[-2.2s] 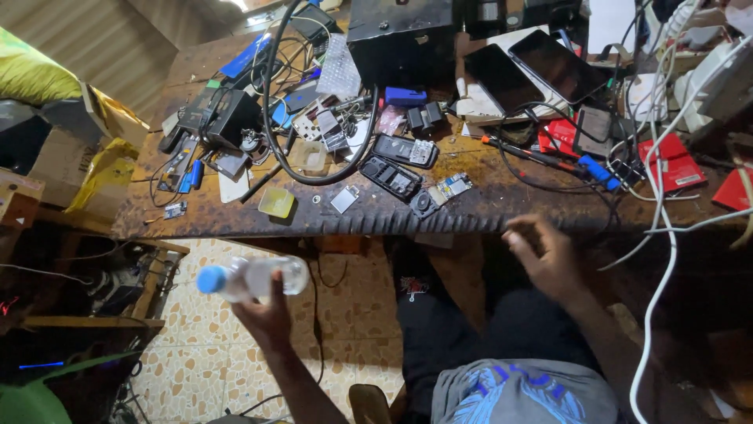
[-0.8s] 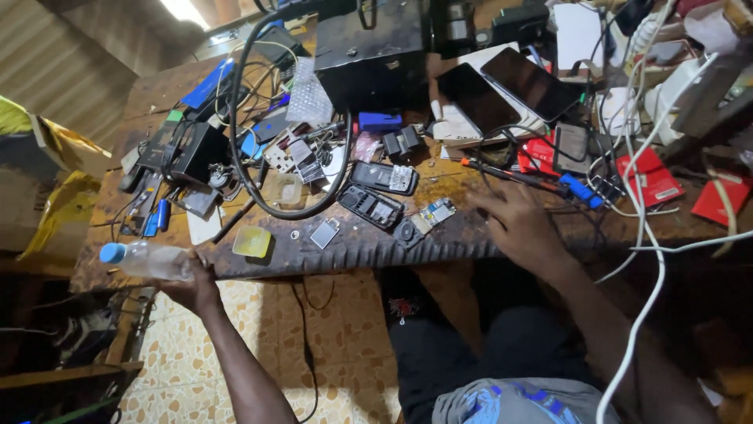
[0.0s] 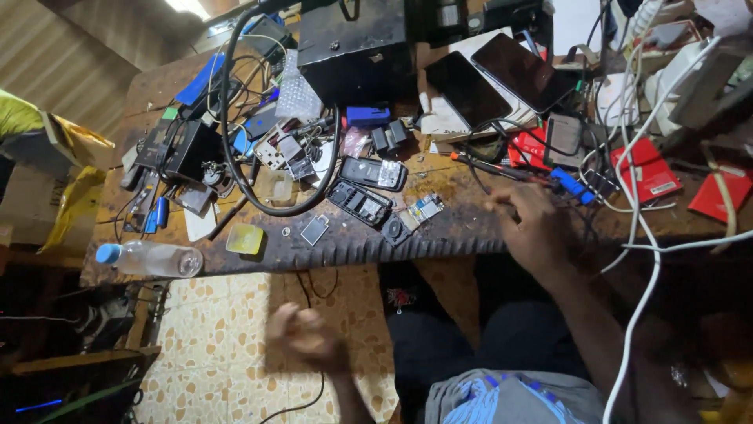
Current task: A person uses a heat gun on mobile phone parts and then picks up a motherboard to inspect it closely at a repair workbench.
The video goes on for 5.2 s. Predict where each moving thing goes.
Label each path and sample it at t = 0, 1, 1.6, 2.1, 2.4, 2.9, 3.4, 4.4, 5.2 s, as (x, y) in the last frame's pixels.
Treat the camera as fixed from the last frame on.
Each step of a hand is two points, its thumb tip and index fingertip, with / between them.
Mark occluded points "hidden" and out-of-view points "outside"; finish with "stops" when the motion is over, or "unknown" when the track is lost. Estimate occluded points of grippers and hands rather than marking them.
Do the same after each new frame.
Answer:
left hand: (303, 315)/(295, 313) (398, 244)/(366, 216) (393, 237)/(376, 212) (381, 225)/(377, 216) (377, 219)/(374, 214) (369, 211)/(370, 206) (369, 211)/(370, 207) (366, 211)/(365, 207) (364, 220)/(366, 218)
right hand: (487, 206)/(491, 207) (482, 266)/(473, 263) (484, 267)/(476, 262) (480, 274)/(472, 267) (467, 283)/(459, 278) (441, 275)/(432, 272) (419, 244)/(414, 234) (435, 217)/(427, 197) (420, 226)/(417, 203)

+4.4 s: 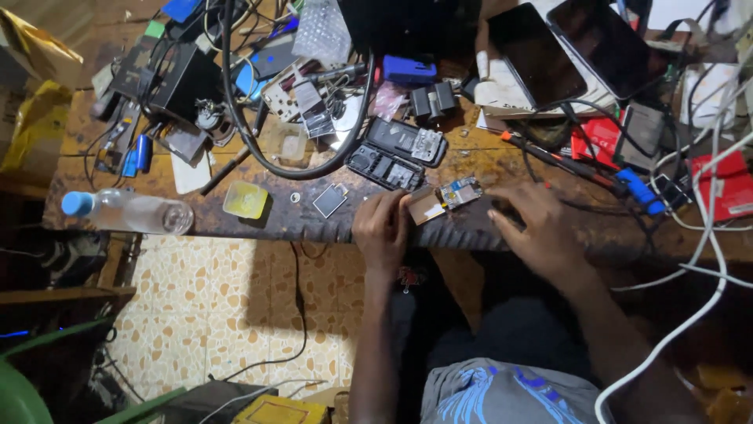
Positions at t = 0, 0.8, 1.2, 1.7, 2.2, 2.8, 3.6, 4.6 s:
phone motherboard: (446, 198) (445, 212) (444, 217) (444, 215) (445, 213) (456, 214) (450, 204) (463, 222)
left hand: (407, 198)/(405, 192) (406, 210)/(408, 207) (406, 218)/(406, 213) (387, 241)/(391, 233) (388, 230)/(383, 244) (423, 259)/(438, 259) (443, 226)/(446, 201) (449, 228)/(474, 202)
right hand: (486, 215)/(483, 192) (466, 222)/(465, 195) (466, 229)/(464, 205) (465, 230)/(464, 202) (470, 229)/(467, 201) (468, 230)/(473, 205) (461, 228)/(462, 197) (517, 248)/(520, 215)

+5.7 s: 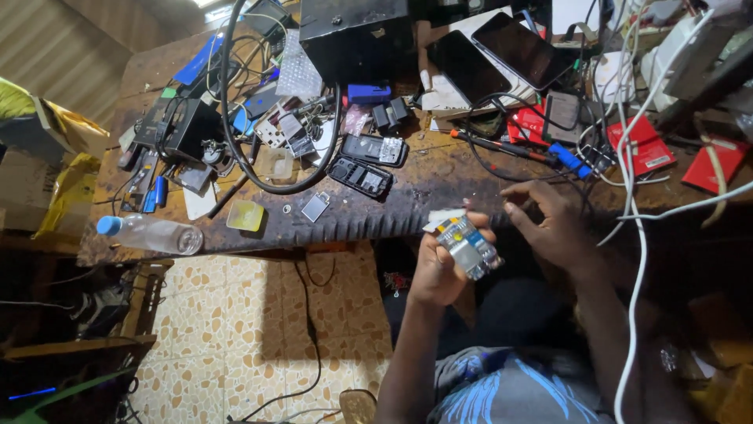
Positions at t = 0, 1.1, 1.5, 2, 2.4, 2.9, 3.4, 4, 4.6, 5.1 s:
phone motherboard: (466, 245) (467, 262) (464, 245) (464, 235) (461, 232) (460, 225) (453, 216) (457, 216) (444, 223) (411, 222)
left hand: (442, 256)/(483, 219) (435, 267)/(498, 243) (431, 246)/(488, 223) (432, 239)/(489, 212) (430, 231)/(483, 205) (436, 234)/(475, 198) (439, 233)/(467, 195) (449, 236)/(463, 203) (425, 234)/(441, 200) (391, 230)/(409, 202)
right hand: (506, 203)/(502, 193) (500, 196)/(496, 193) (501, 195)/(497, 194) (500, 195)/(497, 193) (500, 198)/(496, 187) (491, 266)/(494, 210) (464, 253)/(454, 227) (469, 249)/(456, 230) (575, 233)/(504, 190) (516, 252)/(489, 240)

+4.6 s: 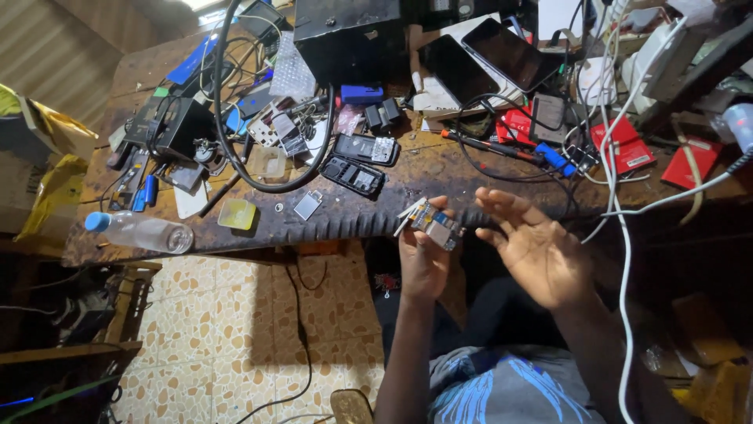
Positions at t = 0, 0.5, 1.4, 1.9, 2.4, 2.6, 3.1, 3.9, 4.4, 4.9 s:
phone motherboard: (437, 225) (405, 224) (416, 223) (428, 224) (435, 229) (438, 232) (437, 230) (426, 239) (406, 275) (412, 282)
left hand: (418, 236)/(433, 203) (385, 231)/(402, 204) (399, 236)/(416, 205) (419, 238)/(436, 207) (417, 239)/(433, 206) (419, 239)/(437, 209) (421, 242)/(436, 209) (405, 248)/(432, 214) (382, 289)/(413, 251) (394, 288)/(412, 259)
right hand: (562, 232)/(494, 192) (506, 254)/(480, 242) (486, 286)/(481, 234) (439, 245)/(428, 229) (455, 256)/(468, 230) (449, 261)/(459, 225) (437, 260)/(428, 244) (489, 261)/(480, 244) (514, 232)/(506, 225) (522, 257)/(494, 224)

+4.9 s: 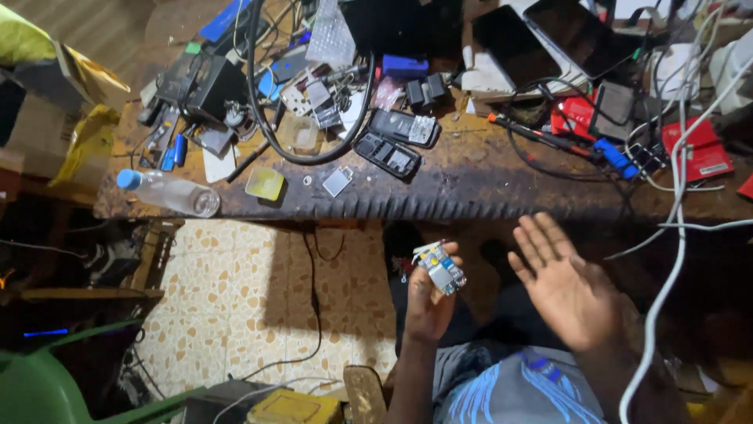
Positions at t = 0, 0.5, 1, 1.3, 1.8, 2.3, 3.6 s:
phone motherboard: (441, 269) (450, 263) (446, 268) (443, 267) (444, 264) (448, 258) (470, 258)
black phone battery: (392, 124) (392, 124) (392, 124) (386, 121) (407, 110) (410, 113) (469, 254)
left hand: (422, 274)/(442, 244) (430, 265)/(454, 249) (424, 264)/(456, 246) (419, 263)/(452, 244) (422, 259)/(452, 241) (425, 254)/(454, 238) (444, 248)/(480, 242)
right hand: (570, 257)/(539, 217) (424, 137)/(416, 130) (408, 118)/(404, 121) (403, 123)/(400, 119) (403, 100)/(392, 84) (417, 100)/(411, 91) (474, 239)/(465, 229)

